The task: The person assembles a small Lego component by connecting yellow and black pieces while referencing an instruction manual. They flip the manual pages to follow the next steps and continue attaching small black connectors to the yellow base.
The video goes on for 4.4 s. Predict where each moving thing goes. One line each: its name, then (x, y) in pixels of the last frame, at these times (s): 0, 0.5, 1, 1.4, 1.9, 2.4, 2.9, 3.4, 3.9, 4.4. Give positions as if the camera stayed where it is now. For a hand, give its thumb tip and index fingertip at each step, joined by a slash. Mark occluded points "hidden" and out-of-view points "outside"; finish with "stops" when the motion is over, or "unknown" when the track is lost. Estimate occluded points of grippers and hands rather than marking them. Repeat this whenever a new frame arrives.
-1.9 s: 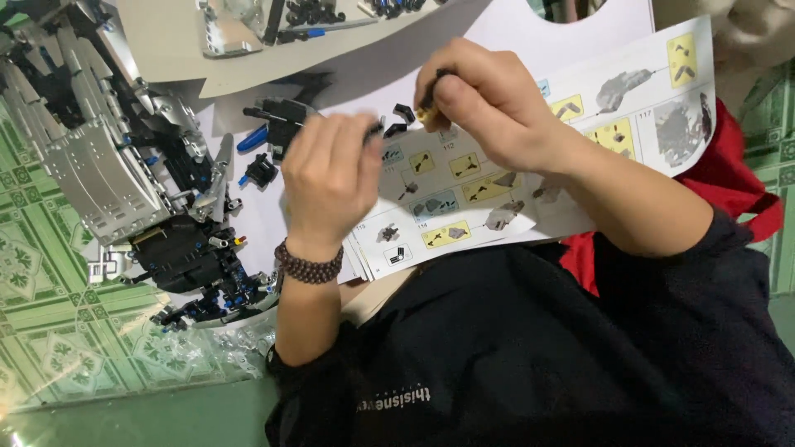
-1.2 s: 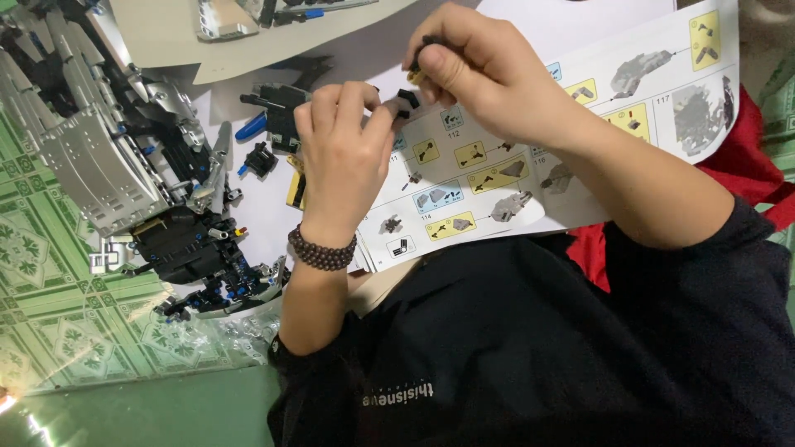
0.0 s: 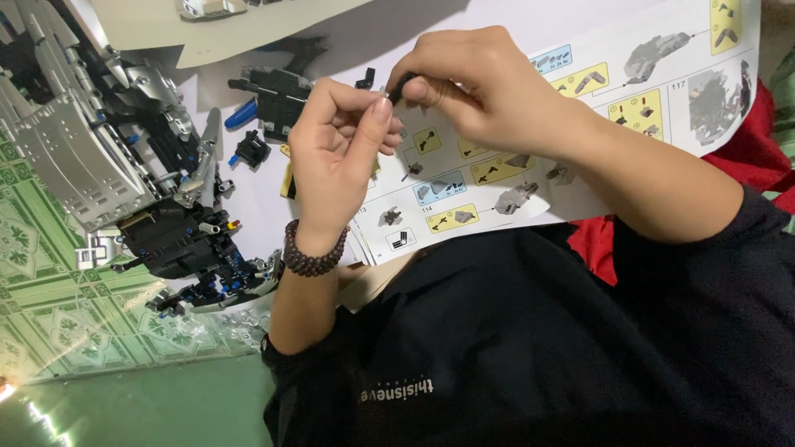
yellow and black Lego subassembly with pins: (400, 87) (399, 91) (402, 69) (401, 70) (401, 110) (400, 119) (404, 140) (395, 145) (402, 147) (390, 103)
black angled Lego connector: (389, 101) (394, 111) (396, 97) (407, 103) (411, 139) (413, 147) (413, 158) (413, 147) (412, 135) (411, 124)
left hand: (384, 110)/(378, 107) (376, 101)/(384, 98) (396, 123)/(375, 91) (412, 133)/(374, 76) (409, 138)/(389, 94) (436, 170)/(391, 102) (428, 165)/(399, 120) (428, 163)/(419, 169) (430, 165)/(402, 168) (417, 147)/(390, 130)
right hand: (401, 96)/(397, 92) (405, 93)/(397, 108) (415, 76)/(393, 90) (410, 82)/(394, 62) (411, 118)/(402, 107) (412, 125)/(406, 121) (412, 140)/(405, 133) (412, 145)/(403, 138) (413, 140)/(405, 142) (402, 113)/(392, 92)

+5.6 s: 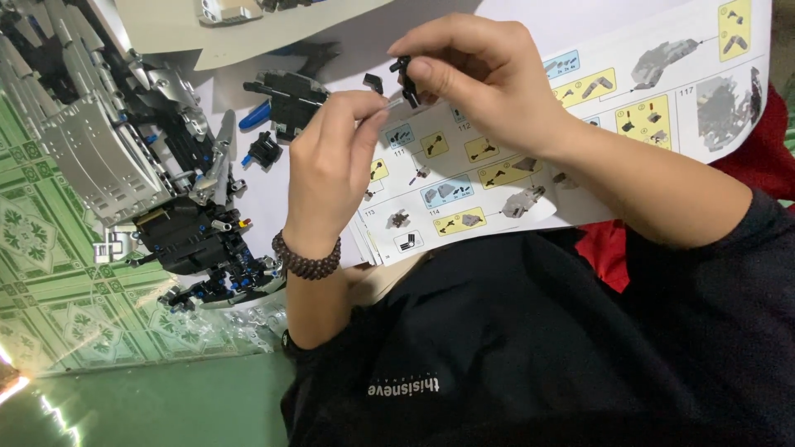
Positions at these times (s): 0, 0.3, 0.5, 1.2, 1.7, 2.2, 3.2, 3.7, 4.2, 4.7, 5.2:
yellow and black Lego subassembly with pins: (402, 71) (395, 86) (395, 88) (404, 80) (396, 89) (396, 88) (407, 105) (430, 68) (420, 63) (407, 88) (405, 94)
black angled Lego connector: (411, 97) (408, 108) (407, 114) (411, 110) (398, 118) (397, 121) (409, 136) (429, 102) (419, 95) (410, 114) (410, 119)
thin yellow Lego beam: hidden hidden hidden hidden hidden hidden hidden hidden (329, 206) (342, 181) (356, 152)
left hand: (384, 115)/(381, 106) (386, 127)/(378, 124) (389, 127)/(387, 122) (394, 112)/(386, 109) (384, 113)/(376, 117) (374, 118)/(372, 99) (391, 136)/(420, 115) (347, 111)/(375, 78) (301, 210)/(299, 196) (303, 190)/(294, 188) (308, 155)/(295, 161)
right hand: (413, 76)/(395, 56) (400, 94)/(387, 73) (404, 99)/(394, 81) (413, 91)/(405, 70) (415, 111)/(390, 63) (413, 119)/(395, 74) (418, 117)/(415, 96) (441, 85)/(428, 58) (423, 83)/(412, 47) (411, 103)/(400, 79) (410, 107)/(396, 84)

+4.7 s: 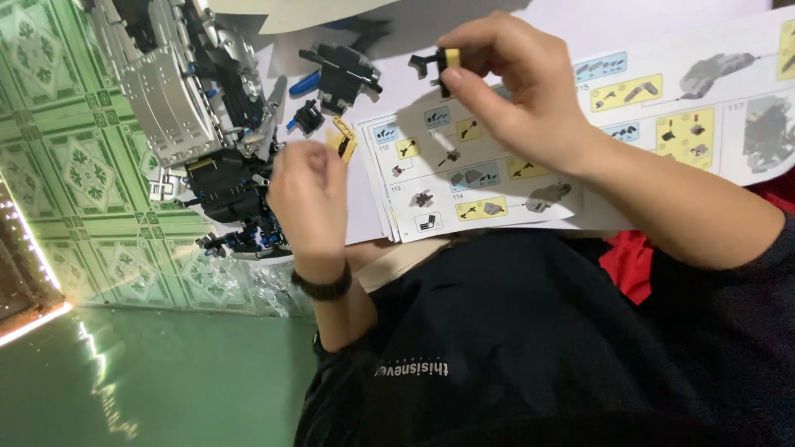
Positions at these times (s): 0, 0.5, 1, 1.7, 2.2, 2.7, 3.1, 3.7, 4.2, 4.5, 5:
yellow and black Lego subassembly with pins: (446, 62) (443, 67) (436, 66) (429, 63) (438, 57) (444, 42) (449, 47) (456, 39) (445, 50) (454, 39) (459, 35)
black angled Lego connector: (445, 88) (445, 93) (436, 96) (429, 89) (434, 82) (435, 71) (443, 77) (449, 68) (443, 76) (446, 69) (451, 65)
thin yellow Lego beam: (370, 148) (388, 121) (409, 88) (411, 76) (419, 62) (428, 45) (434, 52) (443, 43) (434, 55) (442, 44) (447, 39)
thin yellow Lego beam: (342, 127) (344, 110) (400, 58) (396, 49) (407, 36) (407, 27) (427, 39) (396, 22) (426, 49) (437, 48) (424, 30)
left hand: (331, 156)/(323, 153) (340, 125)/(327, 129) (407, 83)/(405, 76) (408, 68)/(409, 59) (422, 58)/(417, 49) (415, 48)/(425, 39) (428, 63)/(427, 54) (399, 42)/(406, 32) (422, 63)/(430, 43) (431, 56)/(441, 33) (428, 50)/(422, 16)
right hand: (448, 77)/(440, 51) (446, 80)/(436, 56) (447, 86)/(434, 57) (433, 82)/(426, 54) (441, 75)/(436, 44) (448, 59)/(446, 26) (454, 67)/(452, 34) (455, 58)/(454, 26) (447, 66)/(445, 38) (456, 55)/(449, 27) (457, 55)/(459, 21)

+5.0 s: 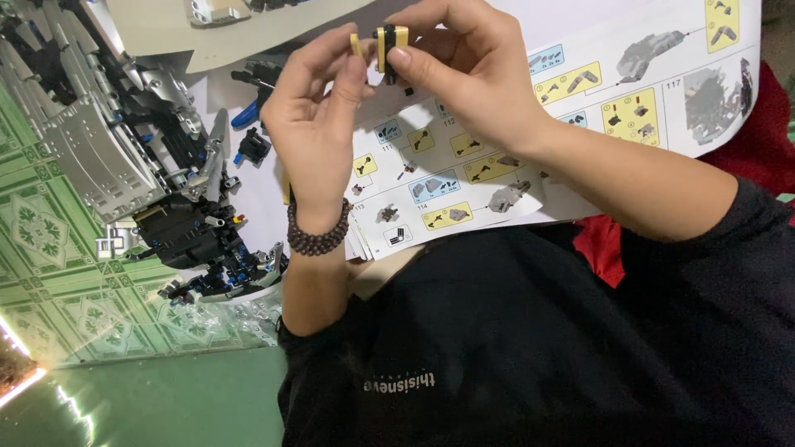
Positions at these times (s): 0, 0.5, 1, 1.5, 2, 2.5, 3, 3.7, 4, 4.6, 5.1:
yellow and black Lego subassembly with pins: (393, 45) (389, 59) (388, 65) (372, 81) (365, 83) (383, 46) (378, 53) (376, 65) (377, 64) (373, 79) (372, 61)
black angled Lego connector: (390, 76) (389, 87) (391, 96) (370, 108) (362, 106) (373, 75) (371, 79) (370, 85) (370, 86) hidden hidden
thin yellow Lego beam: (381, 50) (377, 56) (379, 73) (363, 84) (355, 83) (372, 44) (368, 53) (366, 64) (366, 64) (363, 79) (362, 62)
thin yellow Lego beam: (355, 45) (369, 55) (373, 73) (356, 86) (349, 84) (365, 44) (363, 53) (361, 64) (362, 64) (358, 80) (357, 62)
yellow and black Lego block: (287, 190) (287, 190) (290, 181) (292, 173) (294, 166) (373, 104) (374, 105) (373, 104) (374, 106) (371, 108) (377, 111)
left hand: (364, 63)/(352, 30) (377, 75)/(368, 53) (374, 85)/(371, 69) (268, 127)/(248, 93) (301, 184)/(275, 171) (370, 120)/(368, 98) (369, 124)/(370, 96) (371, 118)/(375, 102) (370, 119)/(375, 105) (370, 118)/(372, 105) (364, 115)/(386, 97)
right hand: (395, 65)/(390, 30) (393, 76)/(386, 49) (391, 83)/(376, 63) (378, 95)/(366, 70) (376, 103)/(370, 77) (391, 68)/(386, 34) (387, 77)/(375, 43) (381, 80)/(371, 57) (384, 81)/(373, 60) (379, 92)/(369, 72) (393, 71)/(362, 35)

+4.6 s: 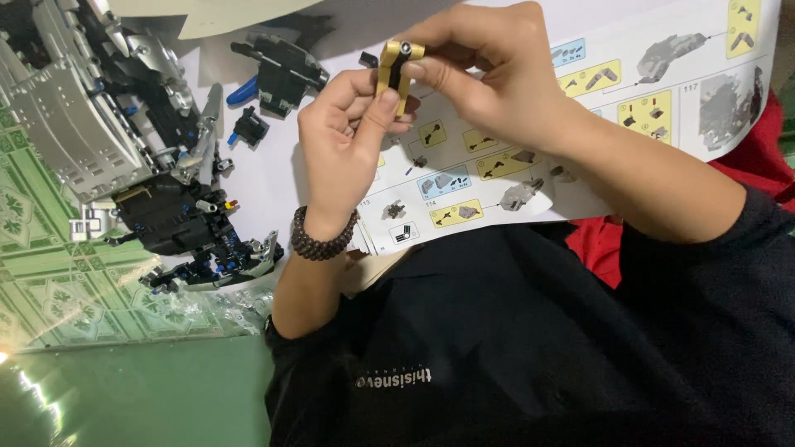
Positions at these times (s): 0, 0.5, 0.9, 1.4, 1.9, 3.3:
yellow and black Lego subassembly with pins: (404, 53) (407, 34) (400, 53) (377, 101) (419, 37) (409, 28)
thin yellow Lego beam: (393, 53) (396, 33) (398, 66) (366, 106) (410, 38) (396, 26)
thin yellow Lego beam: (388, 53) (391, 33) (398, 72) (363, 107) (406, 38) (389, 25)
yellow and black Lego block: (393, 87) (402, 89) (350, 57) (350, 53) (407, 93) (381, 80)
left hand: (394, 96)/(396, 83) (392, 93)/(413, 75) (350, 91)/(337, 42) (346, 86)/(344, 47) (384, 90)/(409, 81) (335, 182)/(299, 150)
right hand: (409, 69)/(400, 46) (430, 46)/(401, 2) (418, 78)/(413, 57) (407, 129)/(397, 103) (425, 39)/(411, 37) (401, 71)/(387, 42)

